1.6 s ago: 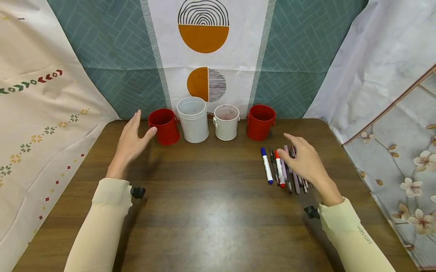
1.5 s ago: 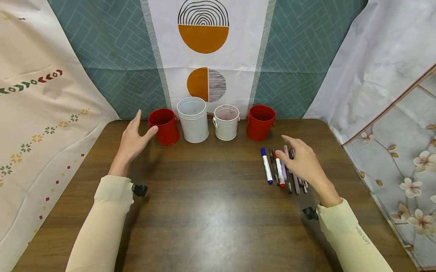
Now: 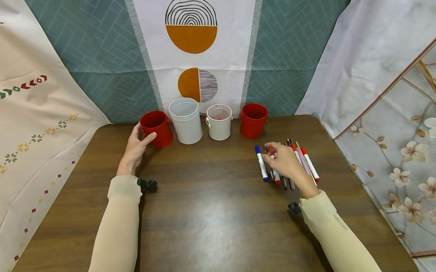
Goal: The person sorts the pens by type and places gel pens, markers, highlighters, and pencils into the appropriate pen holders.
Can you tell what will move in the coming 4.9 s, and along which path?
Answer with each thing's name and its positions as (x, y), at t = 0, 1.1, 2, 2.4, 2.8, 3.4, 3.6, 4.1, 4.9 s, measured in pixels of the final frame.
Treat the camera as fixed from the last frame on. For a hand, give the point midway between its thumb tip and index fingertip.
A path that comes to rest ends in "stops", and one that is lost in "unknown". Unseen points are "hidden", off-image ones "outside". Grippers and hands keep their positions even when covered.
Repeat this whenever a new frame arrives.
white marker with blue cap: (262, 164) (261, 164) (242, 148) (224, 134) (203, 118) (168, 103) (164, 101) (155, 104) (151, 114)
right hand: (262, 150) (258, 160) (239, 147) (222, 135) (200, 120) (165, 104) (161, 102) (152, 104) (148, 115)

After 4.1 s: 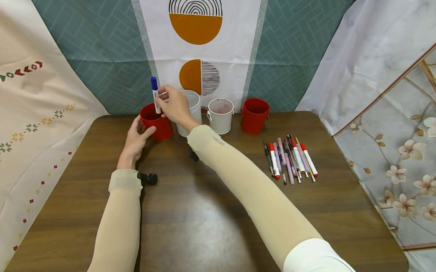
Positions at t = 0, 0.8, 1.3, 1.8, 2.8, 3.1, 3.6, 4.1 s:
white marker with blue cap: (156, 95) (151, 106) (151, 108) (152, 110) stops
right hand: (153, 96) (149, 106) (149, 108) (149, 108) (188, 97) (212, 100) (253, 117) (266, 146)

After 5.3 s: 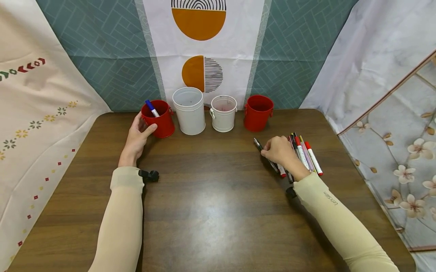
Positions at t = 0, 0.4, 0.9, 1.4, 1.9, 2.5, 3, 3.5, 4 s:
black gel pen: (264, 153) (259, 144) (254, 136) (254, 130) (253, 128) (248, 130) (247, 129) (245, 127) (234, 115)
left hand: (147, 116) (144, 113) (144, 102) (168, 100) (178, 100) (178, 104) (183, 107) stops
right hand: (263, 152) (258, 142) (252, 134) (252, 128) (251, 126) (246, 128) (245, 127) (243, 126) (232, 114)

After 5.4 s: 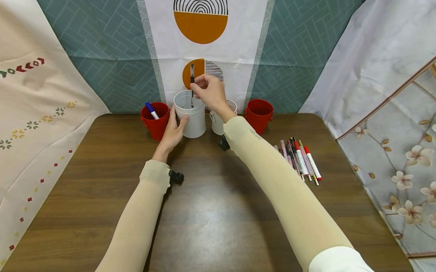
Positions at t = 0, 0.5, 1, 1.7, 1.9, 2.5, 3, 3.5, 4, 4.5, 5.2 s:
black gel pen: (192, 85) (192, 88) (193, 93) (184, 105) stops
white marker with red cap: (278, 167) (278, 167) (278, 167) (278, 167) (278, 167) (278, 167) (278, 167) (278, 167) (277, 163) (276, 164) (270, 154)
right hand: (190, 84) (190, 88) (191, 93) (191, 94) (193, 93) (234, 86) (261, 112) (271, 141) (271, 157) (269, 162) (264, 152)

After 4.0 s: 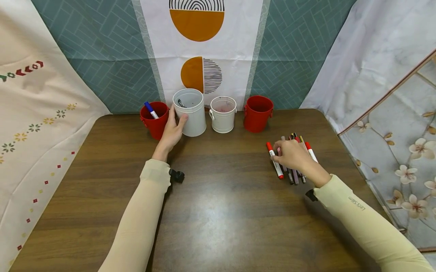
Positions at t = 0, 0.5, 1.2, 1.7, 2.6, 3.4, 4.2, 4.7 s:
white marker with red cap: (275, 160) (274, 161) (267, 151) (259, 141) (246, 126) (233, 124) (228, 127) (227, 128)
left hand: (180, 108) (180, 108) (178, 103) (170, 95) (138, 98) (140, 114) (147, 117) (147, 117)
right hand: (272, 154) (270, 159) (264, 149) (256, 139) (243, 126) (229, 124) (225, 127) (224, 128)

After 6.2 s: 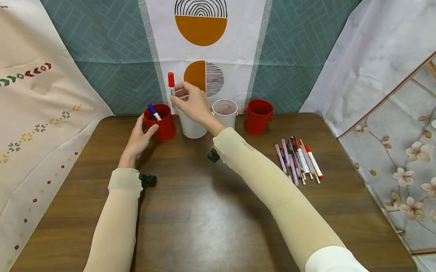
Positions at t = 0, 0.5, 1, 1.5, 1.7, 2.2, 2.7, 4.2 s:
white marker with red cap: (172, 94) (161, 97) (161, 100) (157, 104) (159, 106) (154, 115) stops
right hand: (169, 94) (158, 96) (158, 100) (155, 106) (156, 106) (163, 101) (211, 98) (282, 141)

